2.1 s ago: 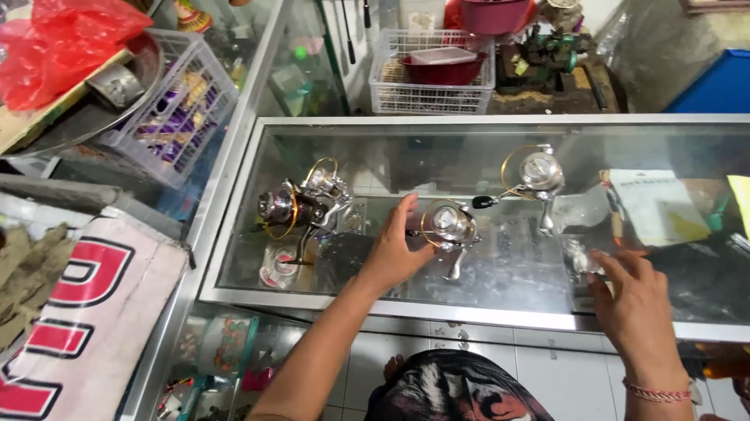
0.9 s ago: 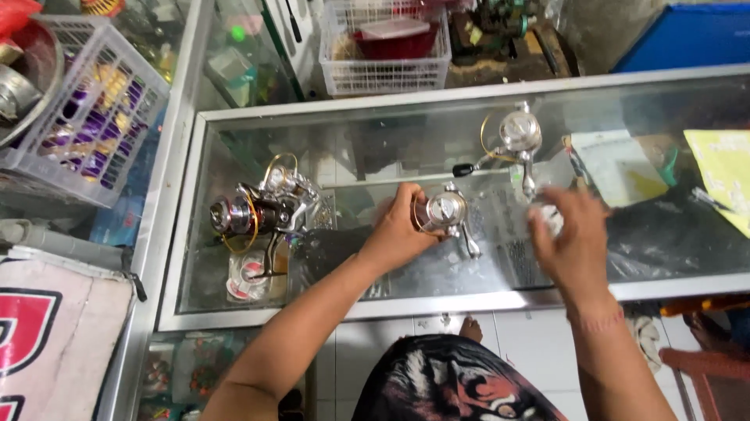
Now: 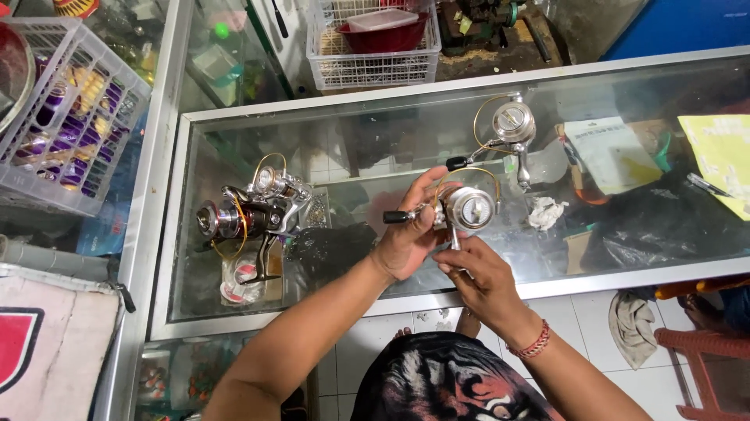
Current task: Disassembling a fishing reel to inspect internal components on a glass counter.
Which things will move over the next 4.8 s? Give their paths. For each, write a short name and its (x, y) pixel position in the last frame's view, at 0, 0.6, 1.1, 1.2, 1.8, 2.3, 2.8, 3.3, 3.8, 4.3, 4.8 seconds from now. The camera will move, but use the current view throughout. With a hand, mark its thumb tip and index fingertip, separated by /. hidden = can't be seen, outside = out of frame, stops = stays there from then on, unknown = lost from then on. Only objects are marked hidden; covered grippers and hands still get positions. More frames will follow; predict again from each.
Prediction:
silver fishing reel with gold bail: (465, 213) (431, 214) (432, 215) (433, 216) (432, 223) (433, 223) (436, 227) stops
silver fishing reel with gold bail: (513, 126) (514, 126) (557, 120) (559, 122) (550, 126) stops
silver reel spool with drag knob: (472, 209) (433, 209) (434, 212) (435, 213) (435, 225) (437, 229) (442, 234) stops
left hand: (430, 207)/(443, 169) (422, 185)/(431, 187) (412, 180)/(426, 189) (412, 179)/(427, 193) (420, 182)/(439, 199) stops
right hand: (440, 263)/(433, 259) (520, 185)/(513, 174) (559, 179)/(548, 171) (558, 188)/(566, 155) (452, 232)/(438, 247) (441, 243)/(440, 217) (443, 249)/(448, 232) (450, 249)/(451, 230) (446, 250)/(449, 230) (461, 241)/(457, 232) (459, 234)/(456, 229)

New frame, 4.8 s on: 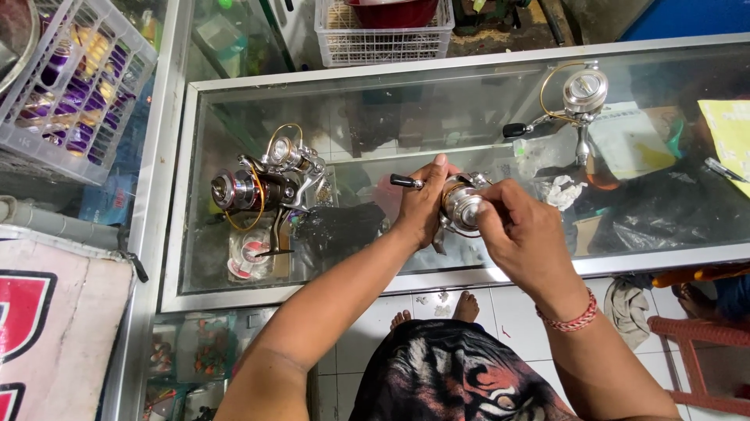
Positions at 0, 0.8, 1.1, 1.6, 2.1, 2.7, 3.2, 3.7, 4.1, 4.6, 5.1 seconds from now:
right hand: (484, 207)/(480, 202) (490, 214)/(483, 205) (472, 221)/(478, 208) (475, 225)/(477, 208) (471, 223)/(479, 208) (481, 222)/(482, 207) (483, 224)/(482, 208) (475, 222)/(477, 201) (481, 205)/(479, 200) (464, 217)/(476, 208) (487, 212)/(471, 195)

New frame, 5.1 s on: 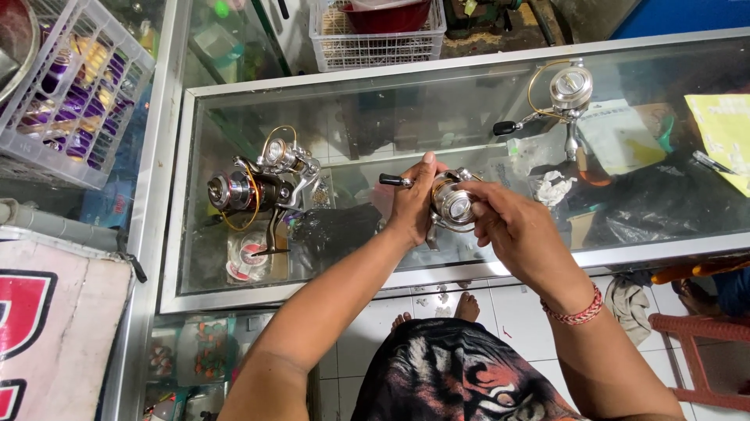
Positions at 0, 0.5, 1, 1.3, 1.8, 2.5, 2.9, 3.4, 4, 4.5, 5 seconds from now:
silver fishing reel with gold bail: (446, 198) (447, 194) (443, 181) (442, 176) (443, 178) (447, 171) (445, 173) (434, 165) (426, 162) (429, 163) (429, 167)
silver reel spool with drag knob: (457, 206) (473, 207) (514, 178) (507, 179) (520, 174) stops
small dark metal washer: hidden hidden hidden hidden hidden hidden (459, 173) (484, 175) (463, 191) hidden hidden
left hand: (432, 152)/(452, 171) (428, 151)/(442, 166) (424, 150)/(441, 167) (422, 147)/(440, 162) (423, 148)/(441, 164) (441, 134)/(452, 151) (436, 138)/(447, 151) (419, 132)/(434, 146) (407, 129)/(423, 142) (414, 130)/(427, 144) (418, 132)/(431, 143)
right hand: (476, 206)/(461, 190) (455, 213)/(473, 192) (495, 181)/(513, 171) (490, 183)/(507, 171) (503, 189)/(529, 157) (468, 182)/(467, 170) (468, 182)/(464, 180) (491, 183)/(484, 181) (467, 197)/(460, 192) (484, 179)/(473, 177) (444, 175)/(441, 163)

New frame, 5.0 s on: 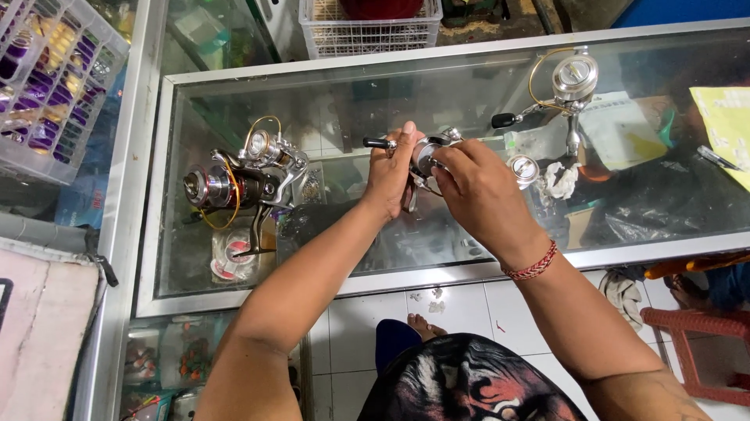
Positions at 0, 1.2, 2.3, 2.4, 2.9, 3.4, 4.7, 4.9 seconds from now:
crumpled white tissue: (560, 180) (560, 180) (567, 183) (565, 179) (548, 167) (506, 133) hidden hidden
small white washer: (435, 165) (468, 196) stops
left hand: (413, 123)/(427, 136) (407, 121)/(422, 137) (415, 125)/(419, 136) (415, 124)/(421, 136) (415, 124)/(419, 134) (421, 127)/(428, 141) stops
right hand: (440, 170)/(437, 158) (482, 204)/(478, 191) (561, 184)/(566, 176) (564, 184)/(577, 167) (546, 182)/(543, 176) (516, 148)/(500, 145) (445, 171)/(443, 171) (449, 170)/(450, 171)

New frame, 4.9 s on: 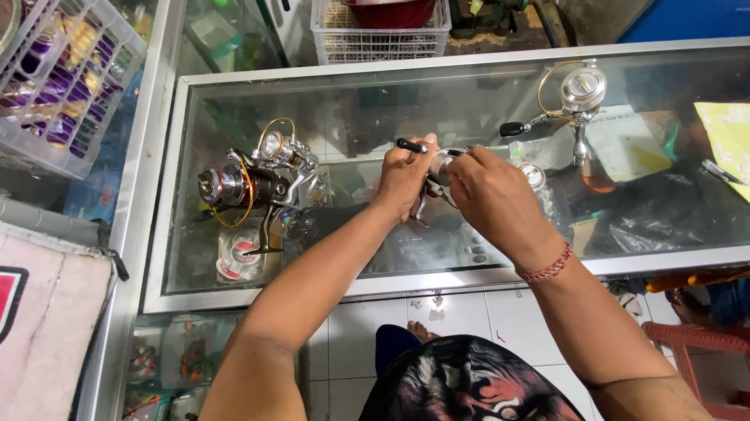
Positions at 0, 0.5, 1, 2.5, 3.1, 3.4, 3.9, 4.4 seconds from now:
silver fishing reel with gold bail: (437, 171) (423, 161) (422, 161) (445, 173) (441, 180) stops
crumpled white tissue: hidden (586, 183) (570, 196) (585, 196) stops
left hand: (434, 138)/(439, 157) (401, 125)/(433, 148) (395, 125)/(428, 152) (432, 138)/(451, 154) (443, 160)/(452, 162) (443, 158)/(451, 163) (445, 162)/(451, 165) (447, 163)/(454, 163)
right hand: (458, 177)/(459, 178) (592, 199)/(585, 184) (560, 197)/(571, 183) (455, 189)/(459, 188) (450, 194)/(462, 194) (453, 192)/(467, 196) (453, 198)/(467, 207) (451, 199)/(462, 204)

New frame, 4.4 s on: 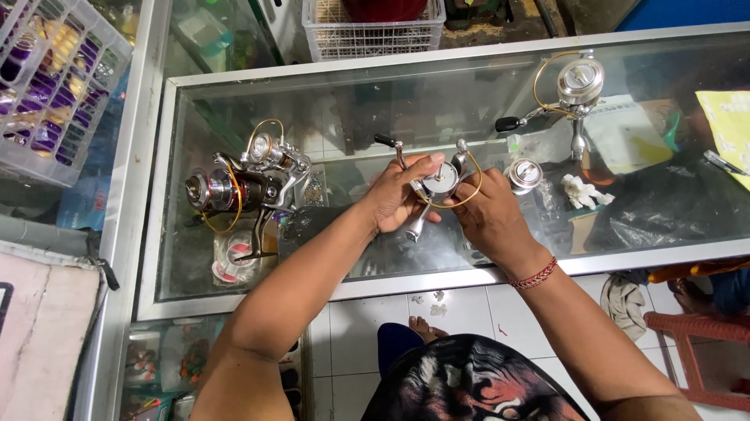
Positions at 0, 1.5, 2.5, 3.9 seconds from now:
left hand: (441, 161)/(449, 160) (435, 149)/(439, 158) stops
right hand: (446, 198)/(457, 203) (455, 190)/(471, 153) (470, 194)/(473, 150) (471, 194)/(490, 146)

